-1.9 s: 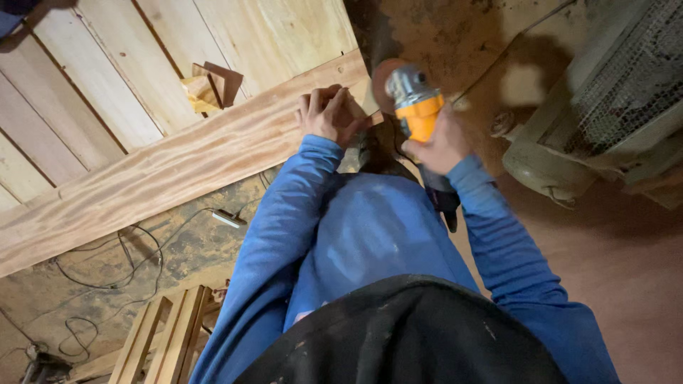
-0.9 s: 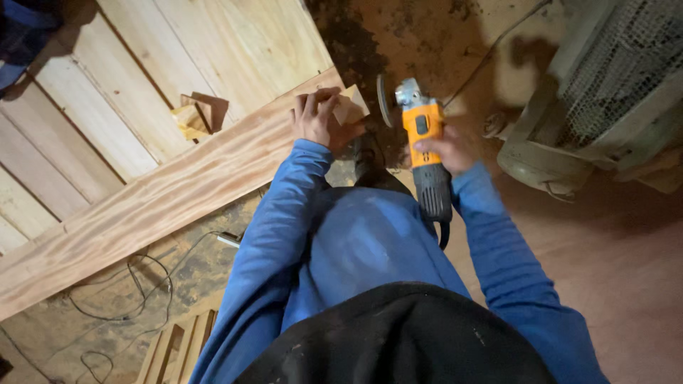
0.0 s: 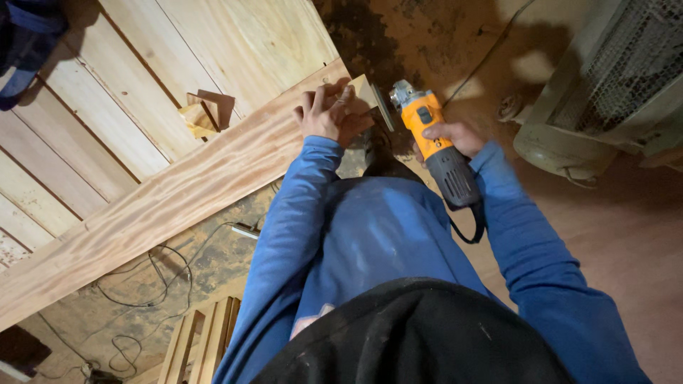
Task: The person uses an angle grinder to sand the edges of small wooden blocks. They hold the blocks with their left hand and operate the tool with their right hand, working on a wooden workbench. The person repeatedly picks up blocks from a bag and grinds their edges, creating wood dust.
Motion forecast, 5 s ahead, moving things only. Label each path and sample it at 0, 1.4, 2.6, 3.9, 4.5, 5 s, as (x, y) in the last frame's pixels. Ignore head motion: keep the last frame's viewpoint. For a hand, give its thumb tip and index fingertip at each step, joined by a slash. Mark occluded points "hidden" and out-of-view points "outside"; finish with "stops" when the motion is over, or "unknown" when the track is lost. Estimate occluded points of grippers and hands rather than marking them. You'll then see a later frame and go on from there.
orange angle grinder: (430, 133) (452, 147) (430, 139) (433, 129) (423, 125) (428, 133)
left hand: (360, 117)/(351, 89) (358, 121)/(329, 88) (365, 116)/(347, 80) stops
right hand: (428, 136)/(415, 140) (449, 145)/(437, 148) (428, 138)/(414, 141) (433, 127)/(417, 125) (422, 122)/(407, 125) (426, 134)/(414, 136)

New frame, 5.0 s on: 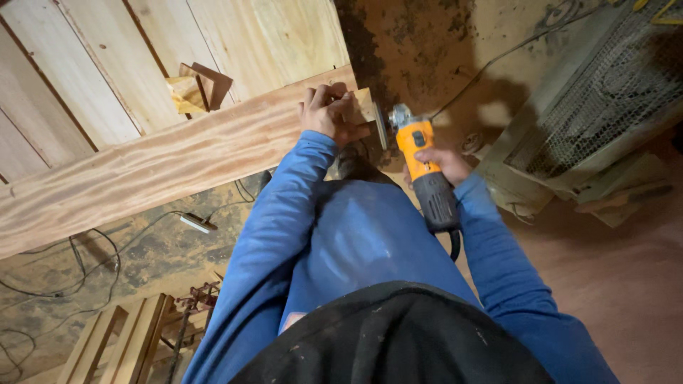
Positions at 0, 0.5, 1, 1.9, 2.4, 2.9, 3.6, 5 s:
orange angle grinder: (420, 157) (426, 167) (413, 154) (416, 147) (436, 159) (451, 155) (426, 159) (414, 160)
pale wooden block: (360, 107) (344, 105) (353, 104) (354, 104) (345, 103) (322, 99) (348, 112) (359, 115)
left hand: (364, 134)/(352, 98) (349, 119)/(326, 88) (356, 128)/(346, 93) (358, 130)/(347, 91) (344, 110)/(334, 103) (326, 108)/(320, 96) (351, 123)/(343, 94) (361, 137)/(351, 106)
right hand: (419, 156)/(406, 158) (425, 167)/(412, 169) (415, 154)/(399, 156) (415, 148)/(402, 149) (437, 157)/(423, 153) (453, 152)/(437, 147) (427, 158)/(411, 159) (415, 161)/(399, 163)

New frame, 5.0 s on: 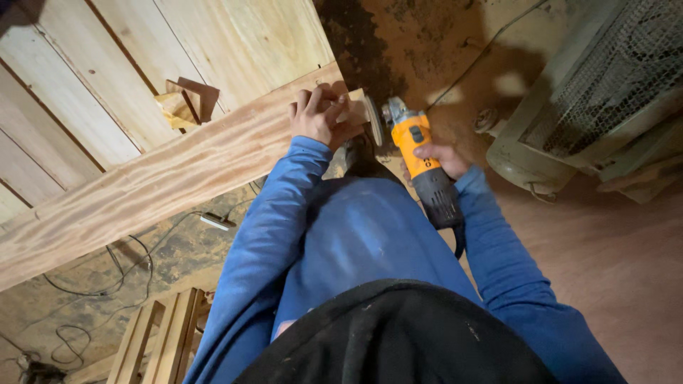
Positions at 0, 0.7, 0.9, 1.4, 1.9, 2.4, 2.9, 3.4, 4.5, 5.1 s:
orange angle grinder: (417, 151) (451, 139) (451, 115) (481, 132) (456, 122) (429, 112) (422, 110) (427, 113) (446, 113) (433, 110)
pale wooden block: (354, 108) (246, 80) hidden hidden hidden hidden hidden hidden hidden hidden
yellowish wooden block: (176, 109) (176, 109) (176, 109) (189, 102) (339, 74) (356, 71) (355, 71) (363, 66) (353, 67) (365, 71)
left hand: (358, 130)/(345, 99) (244, 61)/(232, 53) outside (213, 111)/(184, 85) (352, 92)/(327, 57) (352, 90)/(344, 59) (361, 99)/(347, 56) (358, 100)/(346, 57) (350, 99)/(315, 50) (355, 99)/(339, 63)
right hand: (417, 153)/(401, 155) (453, 135)/(437, 134) (453, 111)/(434, 121) (489, 132)/(465, 122) (447, 136)/(442, 115) (411, 129)/(439, 96) (402, 128)/(429, 90) (408, 131)/(436, 99) (428, 128)/(455, 107) (415, 129)/(440, 97)

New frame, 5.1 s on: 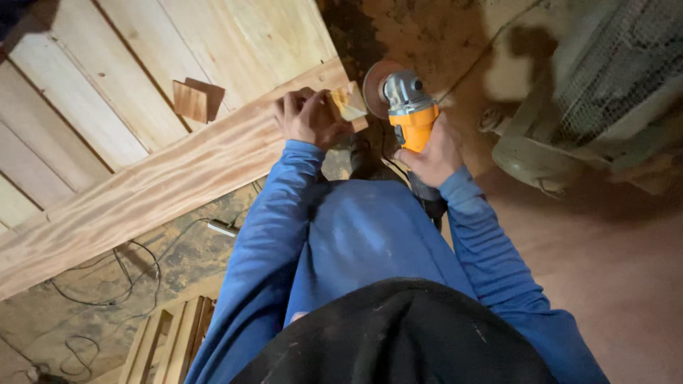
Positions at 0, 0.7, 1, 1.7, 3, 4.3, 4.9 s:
orange angle grinder: (416, 133) (414, 137) (401, 137) (405, 131) (398, 133) (405, 122) (426, 139)
right hand: (400, 152)/(422, 121) (397, 153)/(421, 122) (390, 157)/(418, 119) (390, 148)/(416, 116) (384, 153)/(410, 113) (390, 144)/(419, 111) (409, 154)/(437, 130)

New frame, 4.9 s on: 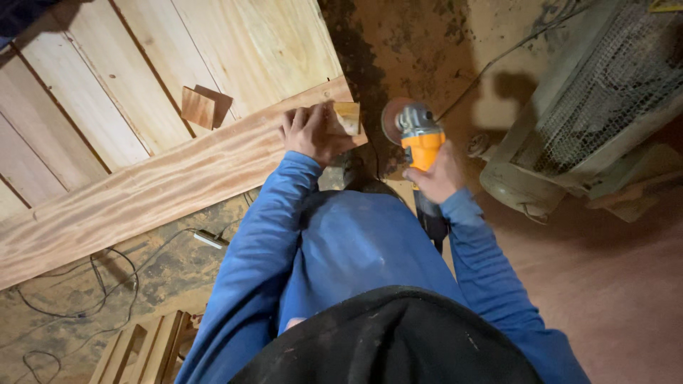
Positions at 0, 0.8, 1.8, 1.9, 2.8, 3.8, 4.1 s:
orange angle grinder: (425, 157) (410, 147) (398, 140) (406, 141) (429, 145) (429, 156) (416, 165)
yellowish wooden block: (344, 117) (346, 115) (342, 118) (348, 117) (345, 106) (359, 113) (356, 115)
left hand: (342, 135)/(323, 101) (348, 138)/(325, 105) (349, 137)/(332, 105) (349, 137)/(332, 106) (334, 130)/(319, 86) (354, 128)/(352, 99) (356, 130)/(349, 103)
right hand: (408, 170)/(436, 149) (393, 163)/(418, 131) (385, 160)/(414, 123) (389, 158)/(417, 124) (411, 157)/(440, 135) (429, 155)/(409, 149) (419, 162)/(402, 160)

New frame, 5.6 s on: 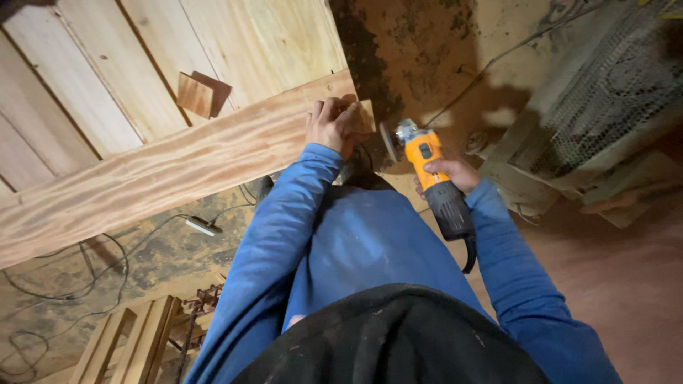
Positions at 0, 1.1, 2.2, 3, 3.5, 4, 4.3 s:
orange angle grinder: (430, 167) (424, 161) (442, 164) (426, 158) (425, 142) (445, 156) (430, 158)
left hand: (360, 131)/(359, 102) (364, 128)/(360, 113) (365, 137)/(336, 92) (365, 134)/(360, 101) (365, 135)/(358, 106) (361, 135)/(367, 106) (367, 129)/(360, 94)
right hand: (428, 168)/(415, 170) (426, 159)/(409, 161) (441, 165)/(428, 160) (429, 156)/(412, 156) (428, 140)/(409, 139) (442, 158)/(426, 156) (432, 157)/(415, 154)

